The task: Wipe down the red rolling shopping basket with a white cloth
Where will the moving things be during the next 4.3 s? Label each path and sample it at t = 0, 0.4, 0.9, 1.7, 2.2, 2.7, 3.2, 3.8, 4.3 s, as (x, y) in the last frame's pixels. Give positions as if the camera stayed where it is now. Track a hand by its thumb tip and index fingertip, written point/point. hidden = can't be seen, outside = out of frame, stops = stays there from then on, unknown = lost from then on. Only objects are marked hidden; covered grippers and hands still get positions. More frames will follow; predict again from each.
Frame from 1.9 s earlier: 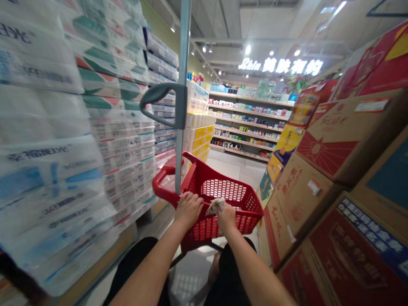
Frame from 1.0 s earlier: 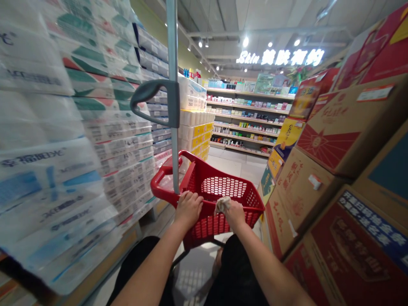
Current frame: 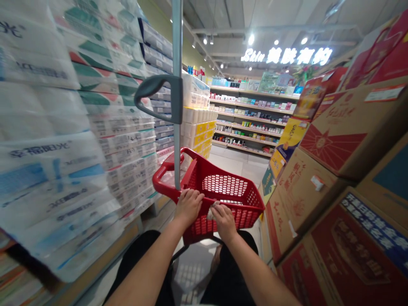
white cloth: (212, 211) (208, 216) (213, 228) (219, 218) (219, 219) (224, 219) (227, 217) (230, 221) (236, 218)
right hand: (215, 214)/(210, 209) (211, 216)/(206, 214) (213, 223)/(209, 221) (222, 219)/(216, 215) (227, 221)/(221, 210) (229, 219)/(222, 214) (232, 220)/(225, 216) (234, 220)/(229, 216) (240, 215)/(235, 214)

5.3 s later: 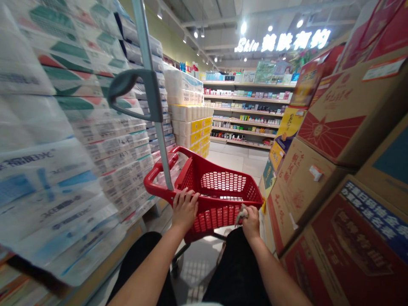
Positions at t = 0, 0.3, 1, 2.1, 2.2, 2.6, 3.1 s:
white cloth: (242, 215) (244, 213) (247, 216) (235, 216) (234, 218) (230, 217) (228, 218)
right hand: (246, 215)/(242, 210) (247, 213)/(244, 210) (251, 213)/(249, 210) (240, 218)/(235, 212) (238, 219)/(234, 212) (236, 219)/(231, 211) (232, 219)/(226, 213)

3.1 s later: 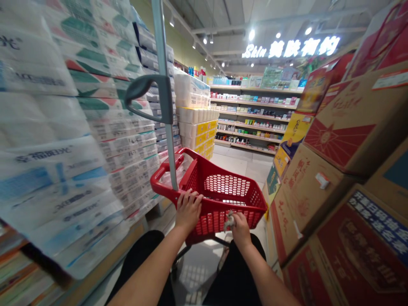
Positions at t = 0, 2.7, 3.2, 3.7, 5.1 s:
red shopping cart: (215, 196) (213, 191) (213, 191) (213, 191) (211, 188)
white cloth: (229, 220) (220, 218) (219, 212) (212, 216) (196, 204)
right hand: (234, 222)/(228, 215) (226, 219)/(223, 214) (223, 215)/(222, 208) (216, 218)/(213, 212) (197, 207)/(194, 206)

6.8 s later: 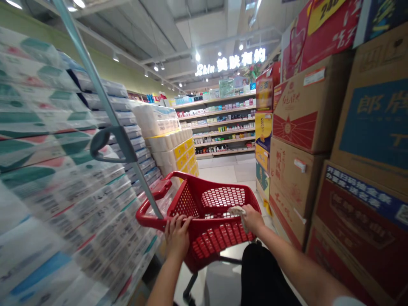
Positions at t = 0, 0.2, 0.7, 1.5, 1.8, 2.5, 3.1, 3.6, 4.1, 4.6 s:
red shopping cart: (205, 214) (206, 211) (202, 209) (196, 216) (197, 215) (196, 216) (199, 220) stops
white cloth: (240, 214) (239, 214) (225, 234) (210, 247) (209, 249) (225, 236) (232, 236) (230, 238) (221, 248) (211, 252)
left hand: (185, 228)/(192, 217) (184, 222)/(188, 212) (216, 233)/(219, 227) (206, 255)/(211, 250) (205, 258)/(210, 247) (205, 257)/(209, 252) (211, 262)/(216, 263) (209, 260)/(214, 259) stops
right hand: (242, 211)/(241, 214) (242, 214)/(240, 214) (231, 237)/(224, 232) (216, 252)/(209, 248) (214, 252)/(206, 249) (228, 240)/(220, 238) (238, 236)/(229, 233) (238, 235)/(229, 236) (226, 250)/(218, 249) (214, 262)/(210, 264)

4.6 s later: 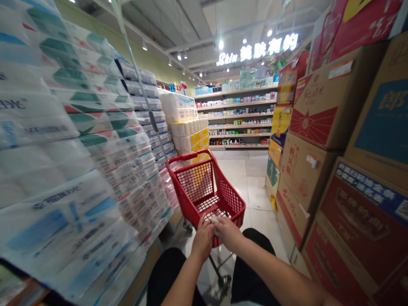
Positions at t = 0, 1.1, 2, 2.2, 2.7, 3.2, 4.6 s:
red shopping cart: (207, 196) (208, 197) (223, 198) (223, 195) (222, 196) (220, 198) (216, 196)
white cloth: (215, 222) (220, 220) (231, 227) (229, 226) (224, 227) (222, 229) (219, 241)
left hand: (212, 227)/(218, 227) (213, 227)/(219, 226) (226, 234)/(229, 235) (224, 231)/(227, 232) (219, 233)/(222, 233) (219, 229)/(223, 223) (214, 225)/(217, 228)
right hand: (217, 229)/(213, 230) (224, 228)/(219, 225) (234, 229)/(231, 230) (232, 229)/(229, 228) (229, 232)/(226, 232) (227, 238)/(219, 234) (220, 243)/(221, 247)

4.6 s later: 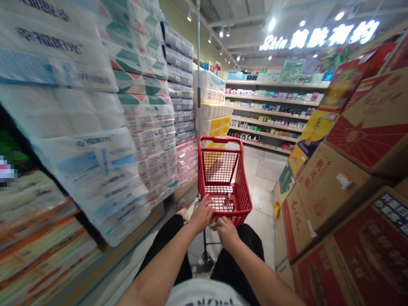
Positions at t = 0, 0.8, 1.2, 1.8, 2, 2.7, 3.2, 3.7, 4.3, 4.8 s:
red shopping cart: (222, 184) (221, 184) (220, 185) (219, 184) (218, 184) stops
white cloth: (214, 224) (216, 228) (215, 227) (218, 227) (220, 225) (218, 224) (222, 223) (225, 222) (231, 222) (233, 219)
right hand: (214, 226)/(214, 229) (219, 227)/(218, 232) (217, 225)/(216, 228) (220, 223)/(219, 227) (221, 223)/(221, 228) (223, 221)/(220, 222) (226, 220)/(221, 217) (233, 222)/(226, 215) (237, 221)/(232, 217) (239, 214)/(234, 204)

